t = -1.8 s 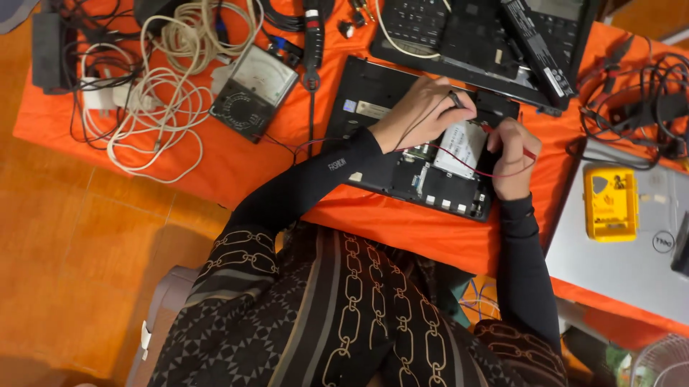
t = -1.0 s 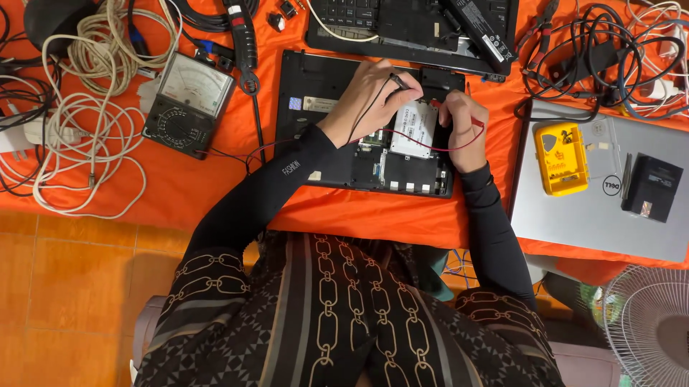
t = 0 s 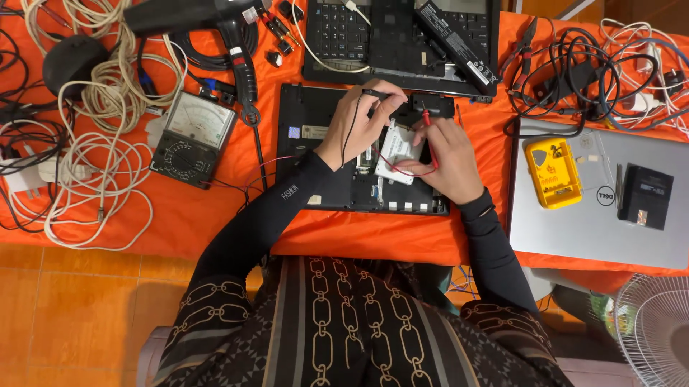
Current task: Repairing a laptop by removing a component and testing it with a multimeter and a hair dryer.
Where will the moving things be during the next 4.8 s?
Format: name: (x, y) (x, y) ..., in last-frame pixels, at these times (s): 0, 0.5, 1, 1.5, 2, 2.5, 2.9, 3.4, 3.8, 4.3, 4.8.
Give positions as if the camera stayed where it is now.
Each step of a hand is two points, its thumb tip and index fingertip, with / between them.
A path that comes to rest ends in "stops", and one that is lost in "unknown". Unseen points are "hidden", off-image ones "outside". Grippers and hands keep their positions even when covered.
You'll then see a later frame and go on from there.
red multimeter probe: (428, 131) (464, 146) (456, 134) (445, 119) stops
left hand: (400, 99)/(401, 98) (401, 101)/(402, 98) (404, 108)/(404, 104) (403, 108)/(398, 106) (400, 107)/(392, 107) stops
right hand: (395, 164)/(421, 142) (442, 128)/(442, 114) (444, 113)/(444, 103) (442, 113)/(427, 119) (433, 116)/(422, 124) stops

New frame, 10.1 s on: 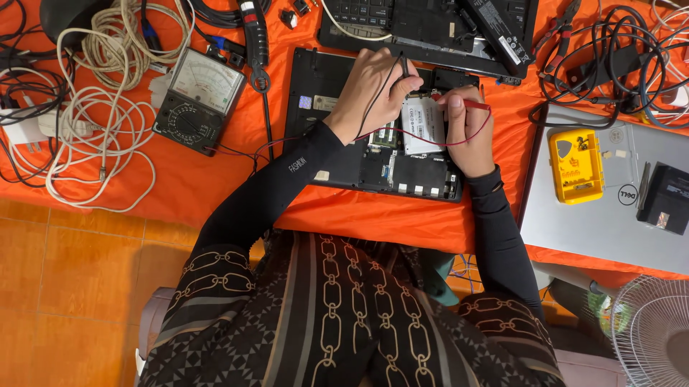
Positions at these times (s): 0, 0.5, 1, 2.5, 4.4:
black multimeter probe: (405, 67) (407, 67) (409, 71) (408, 73) (391, 82)

